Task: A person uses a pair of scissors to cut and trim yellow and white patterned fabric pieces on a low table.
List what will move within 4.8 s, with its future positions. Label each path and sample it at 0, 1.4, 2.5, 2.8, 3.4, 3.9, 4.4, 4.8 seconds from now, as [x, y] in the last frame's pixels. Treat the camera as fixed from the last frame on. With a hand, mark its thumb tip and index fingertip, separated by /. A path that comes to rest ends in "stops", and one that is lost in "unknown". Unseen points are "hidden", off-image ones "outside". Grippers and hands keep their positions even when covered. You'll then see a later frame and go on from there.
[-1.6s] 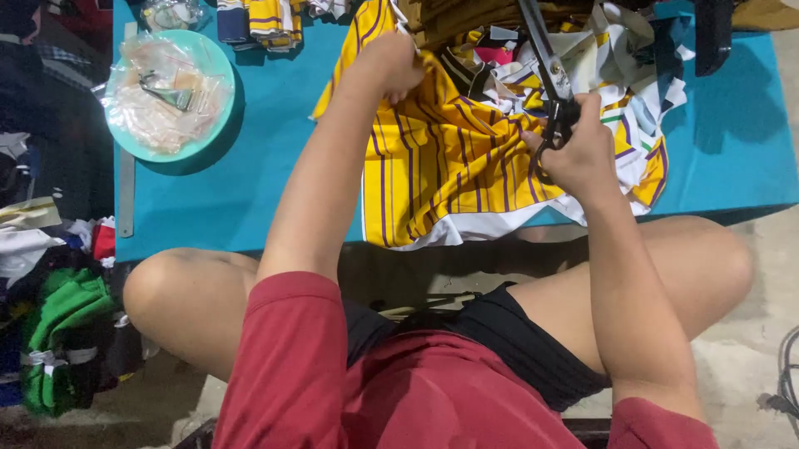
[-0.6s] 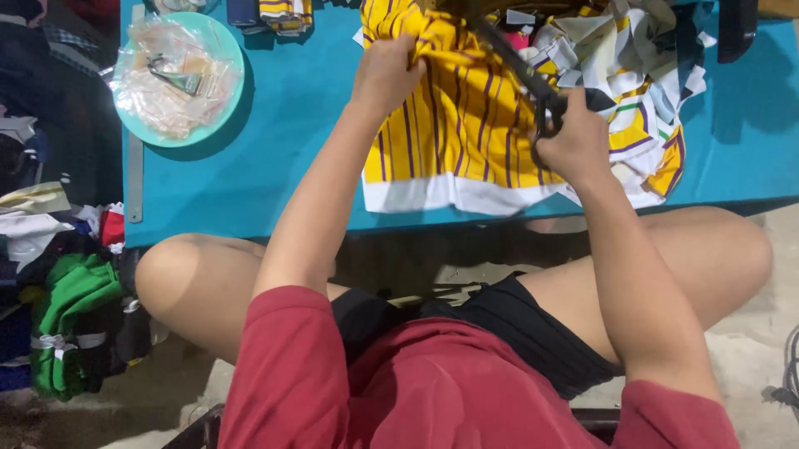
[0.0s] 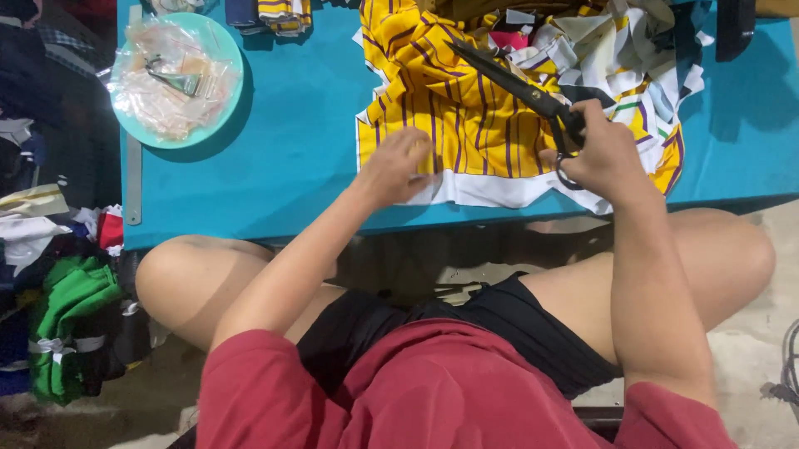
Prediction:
large black scissors: [534, 97] [549, 66] [519, 120] [527, 131] [537, 123] [531, 124] [540, 146] [492, 240]
yellow striped fabric with white border: [452, 115] [460, 126] [452, 119] [460, 124] [462, 120] [467, 119] [463, 110] [460, 99]
left hand: [430, 172]/[431, 150] [413, 81]/[405, 78] [393, 182]/[386, 183] [412, 189]/[407, 186] [416, 193]/[404, 160] [414, 195]/[423, 173] [424, 194]/[425, 162] [427, 160]/[430, 127]
right hand: [550, 161]/[575, 115] [561, 130]/[584, 82] [514, 190]/[545, 153] [519, 186]/[551, 160] [532, 173]/[560, 153] [530, 168]/[555, 147] [511, 200]/[531, 177] [499, 297]/[482, 246]

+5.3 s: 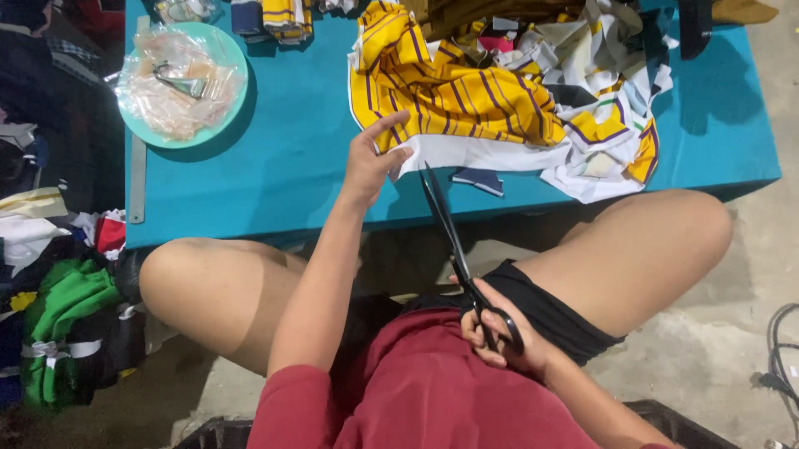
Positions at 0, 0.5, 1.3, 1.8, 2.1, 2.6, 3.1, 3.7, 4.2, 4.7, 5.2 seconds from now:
large black scissors: [459, 263] [441, 259] [441, 241] [440, 242] [441, 240] [443, 234] stops
left hand: [411, 153]/[408, 116] [407, 162]/[400, 127] [423, 192]/[408, 128] [420, 180]/[409, 130] [417, 181]/[406, 129] [431, 197]/[412, 130] [416, 165]/[412, 136] [427, 186]/[413, 129] [428, 191]/[412, 127] [425, 184]/[411, 128] [422, 183]/[408, 125]
right hand: [484, 307]/[452, 275] [464, 312]/[437, 273] [452, 298]/[437, 261] [441, 296]/[435, 263] [443, 295]/[436, 262] [445, 289]/[437, 256] stops

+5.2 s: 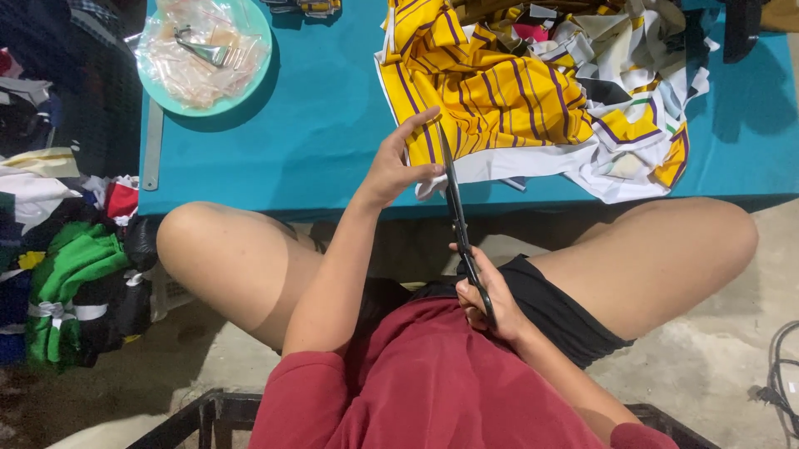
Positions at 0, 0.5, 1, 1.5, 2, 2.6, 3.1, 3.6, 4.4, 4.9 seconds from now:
left hand: [447, 173]/[437, 113] [453, 179]/[438, 110] [454, 182]/[438, 110] [441, 155]/[437, 110] [446, 164]/[437, 108] [451, 176]/[435, 104] [453, 179]/[436, 106] [456, 180]/[438, 106] [449, 168]/[434, 104] [449, 169]/[431, 102]

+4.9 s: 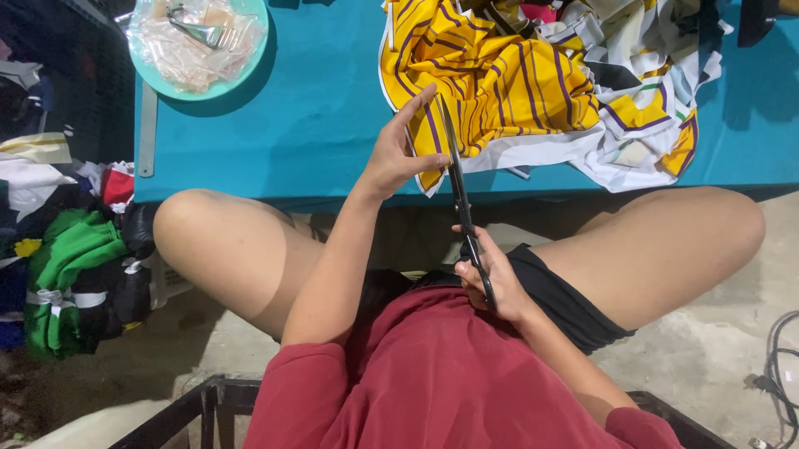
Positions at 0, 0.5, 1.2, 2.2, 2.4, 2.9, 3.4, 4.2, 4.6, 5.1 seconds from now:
large black scissors: [462, 203] [462, 205] [461, 208] [464, 205] [465, 205] [463, 209] [462, 204] [463, 205] [520, 221] [642, 147]
yellow striped fabric with white border: [481, 81] [480, 81] [479, 83] [482, 81] [482, 80] [481, 83] [480, 82] [482, 82] [478, 100] [481, 95]
left hand: [451, 160]/[434, 91] [452, 162]/[436, 91] [441, 147]/[430, 90] [448, 164]/[443, 94] [447, 167]/[444, 94] [439, 139]/[437, 96] [448, 157]/[438, 88] [442, 143]/[436, 90] [380, 104]/[386, 89] [410, 119]/[418, 103]
right hand: [458, 263]/[453, 230] [455, 264]/[453, 230] [457, 268]/[454, 233] [462, 264]/[455, 227] [461, 265]/[455, 227] [460, 267]/[455, 234] [460, 268]/[454, 227] [458, 267]/[455, 230] [527, 281]/[542, 230] [571, 196]/[615, 168]

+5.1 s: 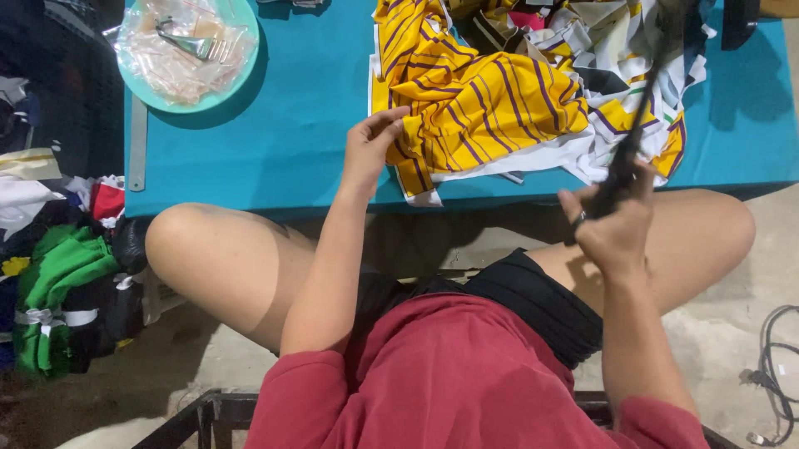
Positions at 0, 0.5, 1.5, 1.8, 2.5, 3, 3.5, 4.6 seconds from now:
large black scissors: [628, 150] [498, 86] [508, 66] [495, 94] [620, 41] [494, 77] [518, 57] [515, 78]
yellow striped fabric with white border: [469, 102] [457, 108] [460, 95] [460, 107] [474, 104] [452, 111] [457, 95] [452, 97]
left hand: [401, 127]/[408, 111] [430, 145]/[428, 112] [439, 171]/[443, 146] [442, 171]/[444, 148] [425, 177]/[434, 158] [422, 85]/[397, 31] [413, 22]/outside [392, 143]/[397, 122]
right hand: [561, 199]/[603, 170] [516, 135]/[528, 92] [517, 133]/[533, 95] [520, 142]/[527, 102] [581, 93]/[623, 48] [511, 134]/[522, 88] [523, 118]/[545, 77] [501, 134]/[530, 110]

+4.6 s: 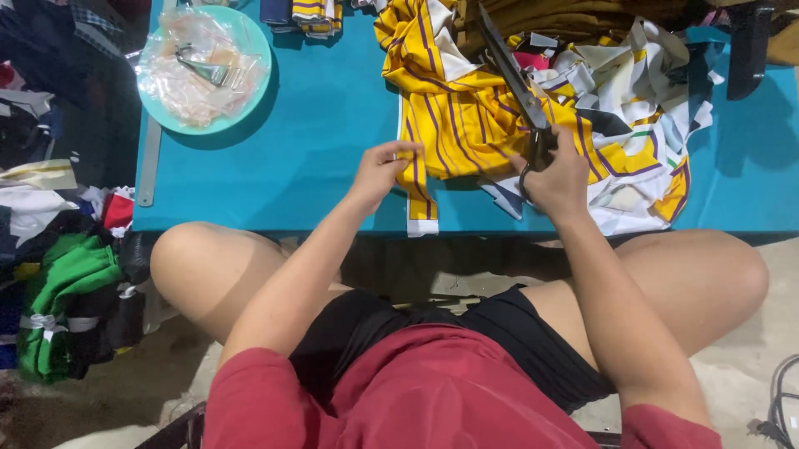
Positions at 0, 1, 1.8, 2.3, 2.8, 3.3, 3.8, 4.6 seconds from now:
large black scissors: [529, 104] [574, 81] [531, 96] [558, 90] [561, 102] [524, 126] [517, 160] [491, 242]
yellow striped fabric with white border: [467, 118] [481, 121] [478, 119] [478, 120] [484, 122] [491, 122] stops
left hand: [406, 159]/[412, 140] [431, 159]/[447, 145] [431, 168]/[448, 153] [431, 161]/[445, 139] [444, 167]/[452, 152] [446, 171]/[454, 146] [424, 154]/[449, 140] [431, 144]/[443, 122]
right hand: [513, 157]/[543, 135] [559, 138]/[588, 114] [535, 156]/[553, 122] [528, 151]/[563, 118] [536, 163]/[549, 134] [534, 193]/[518, 158] [530, 226]/[512, 189] [508, 296]/[485, 265]

